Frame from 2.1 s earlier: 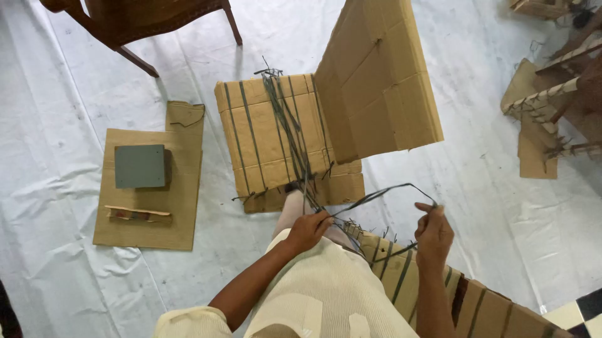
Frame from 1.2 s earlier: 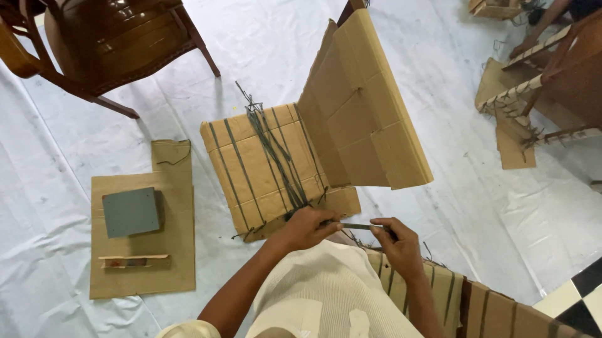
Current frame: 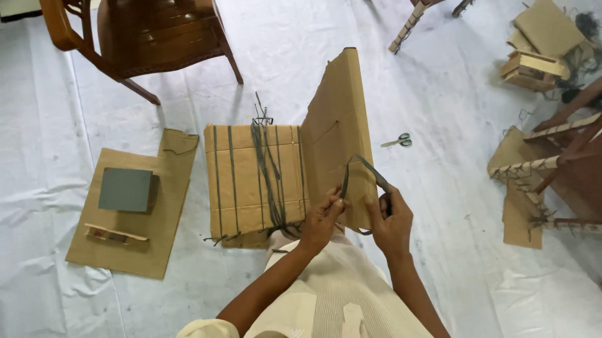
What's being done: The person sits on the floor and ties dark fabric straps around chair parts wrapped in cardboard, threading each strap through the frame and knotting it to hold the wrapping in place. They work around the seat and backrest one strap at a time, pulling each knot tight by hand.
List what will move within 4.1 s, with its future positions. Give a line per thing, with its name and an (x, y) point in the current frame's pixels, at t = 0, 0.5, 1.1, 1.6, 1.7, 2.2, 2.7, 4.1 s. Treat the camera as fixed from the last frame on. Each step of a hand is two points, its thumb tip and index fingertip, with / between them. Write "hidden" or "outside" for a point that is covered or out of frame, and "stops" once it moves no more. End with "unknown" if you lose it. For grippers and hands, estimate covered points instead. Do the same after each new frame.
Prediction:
dark green fabric strap: (362, 161) (367, 138) (330, 48) (324, 102) (326, 119) (322, 124) (340, 157) (336, 181)
left hand: (339, 201)/(347, 202) (319, 172)/(320, 172) (305, 94)/(309, 94) (323, 112)/(322, 104) (326, 117)/(324, 107) (315, 167)/(318, 168) (343, 195)/(345, 198) (339, 228)/(338, 231)
right hand: (369, 198)/(377, 183) (409, 156)/(400, 148) (361, 66)/(352, 80) (350, 112)/(341, 116) (357, 119)/(346, 119) (376, 176)/(365, 168) (369, 218)/(364, 205) (359, 240)/(352, 235)

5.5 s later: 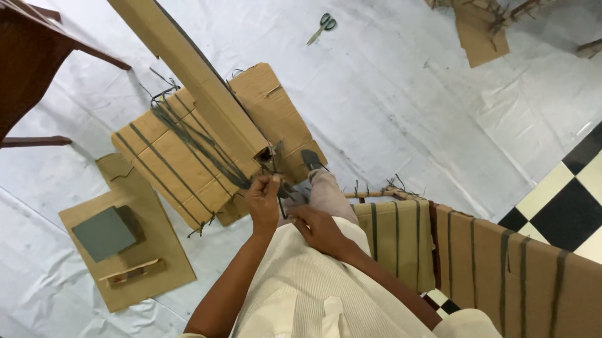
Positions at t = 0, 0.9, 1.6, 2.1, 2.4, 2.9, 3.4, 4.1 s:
dark green fabric strap: (274, 167) (254, 147) (271, 171) (274, 169) (283, 170) (280, 167) (270, 154) (274, 172)
left hand: (276, 178)/(278, 183) (275, 168)/(271, 169) (292, 194)/(288, 189) (297, 192)/(290, 187) (296, 182)/(289, 171) (277, 166)/(282, 152) (284, 159)/(286, 152) (295, 189)/(293, 186)
right hand: (295, 221)/(290, 213) (258, 160)/(261, 153) (280, 181)/(283, 178) (287, 180)/(289, 179) (298, 188)/(300, 186) (316, 189)/(317, 187) (297, 169)/(288, 145) (295, 176)/(284, 172)

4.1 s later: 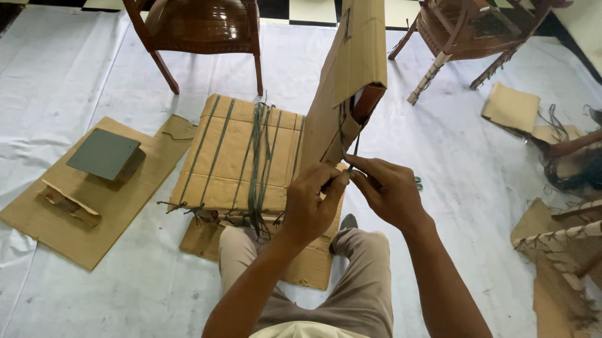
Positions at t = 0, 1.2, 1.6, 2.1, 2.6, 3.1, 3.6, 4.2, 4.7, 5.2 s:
left hand: (344, 175)/(341, 180) (336, 160)/(327, 166) (319, 143)/(307, 160) (291, 115)/(304, 132) (300, 98)/(316, 114) (335, 94)/(338, 116) (342, 99)/(347, 120) (312, 144)/(307, 142) (338, 143)/(336, 140) (347, 145)/(345, 138)
right hand: (353, 174)/(347, 154) (344, 165)/(343, 163) (370, 135)/(375, 135) (387, 136)/(383, 150) (420, 120)/(401, 133) (375, 102)/(365, 116) (373, 101)/(366, 119) (359, 172)/(364, 158) (361, 154)/(362, 145) (353, 163)/(350, 158)

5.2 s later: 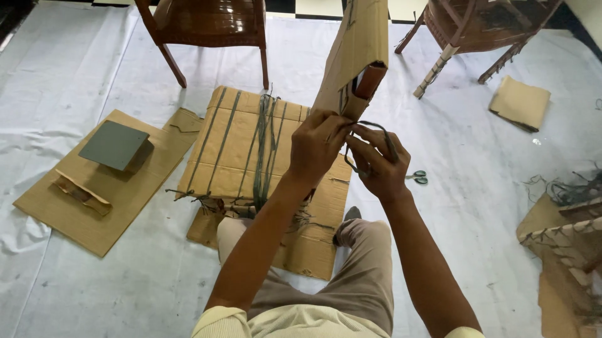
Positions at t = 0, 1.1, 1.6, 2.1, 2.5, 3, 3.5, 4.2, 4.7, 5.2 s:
dark green fabric strap: (348, 122) (341, 115) (342, 119) (345, 118) (344, 114) (343, 116) (347, 106) (345, 115) stops
left hand: (347, 126)/(345, 119) (343, 130)/(340, 120) (347, 140)/(339, 134) (341, 138)/(337, 138) (338, 138)/(333, 142) (334, 136)/(327, 136) (357, 120)/(336, 90) (353, 120)/(333, 92) (354, 121)/(335, 93) (343, 141)/(324, 115)
right hand: (353, 143)/(349, 137) (351, 133)/(352, 132) (354, 130)/(351, 133) (386, 80)/(374, 87) (391, 65)/(379, 70) (374, 89)/(372, 88) (368, 99)/(369, 98) (359, 103)/(369, 81) (370, 106)/(368, 87) (367, 118)/(362, 113)

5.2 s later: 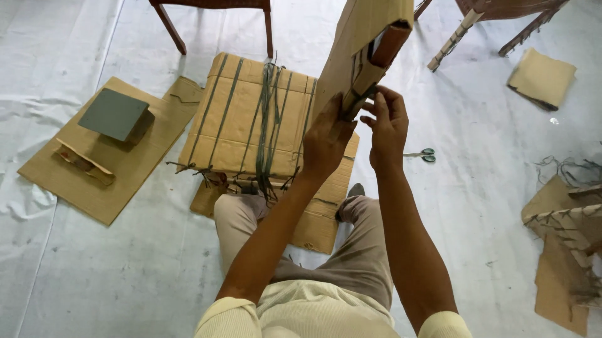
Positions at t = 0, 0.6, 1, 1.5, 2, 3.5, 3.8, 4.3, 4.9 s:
dark green fabric strap: hidden hidden hidden (259, 134) (283, 142) outside outside (346, 11) (345, 100)
left hand: (353, 121)/(334, 92) (273, 192)/(268, 186) (269, 188)/(266, 182) (256, 184)/(254, 182) (317, 222)/(311, 217) (319, 65)/(330, 65) outside (337, 25)/(344, 35) (334, 142)/(341, 147)
right hand: (379, 96)/(375, 90) (335, 236)/(334, 235) (328, 242)/(328, 241) (327, 239)/(327, 237) (317, 235)/(315, 225) (473, 52)/(457, 65) outside (396, 49)/(393, 57) (379, 160)/(374, 149)

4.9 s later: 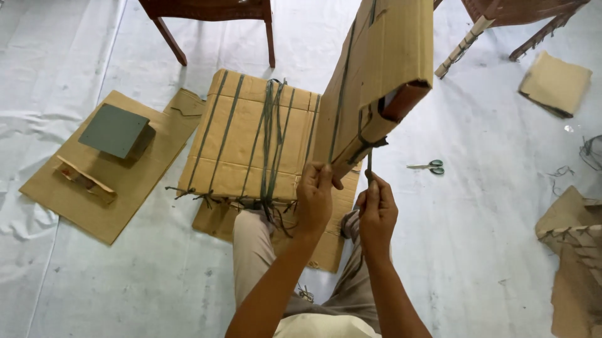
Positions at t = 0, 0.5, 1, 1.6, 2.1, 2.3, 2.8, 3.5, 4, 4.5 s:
dark green fabric strap: (337, 122) (338, 173) (340, 171) (341, 163) (336, 160) (335, 160) (329, 148) (334, 161) (333, 154) (328, 149)
left hand: (325, 166)/(332, 171) (335, 204)/(340, 208) (342, 203)/(348, 201) (338, 205)/(342, 195) (333, 193)/(335, 199) (322, 169)/(326, 172) (323, 161)/(330, 162) (310, 183)/(312, 202) (271, 119)/(281, 136) (279, 99)/(293, 114)
right hand: (372, 186)/(367, 174) (346, 224)/(344, 211) (359, 206)/(359, 196) (349, 182)/(347, 179) (342, 188)/(341, 177) (342, 182)/(342, 179) (340, 170)/(341, 171) (338, 178)/(340, 178) (369, 161)/(368, 158) (346, 179)/(349, 186)

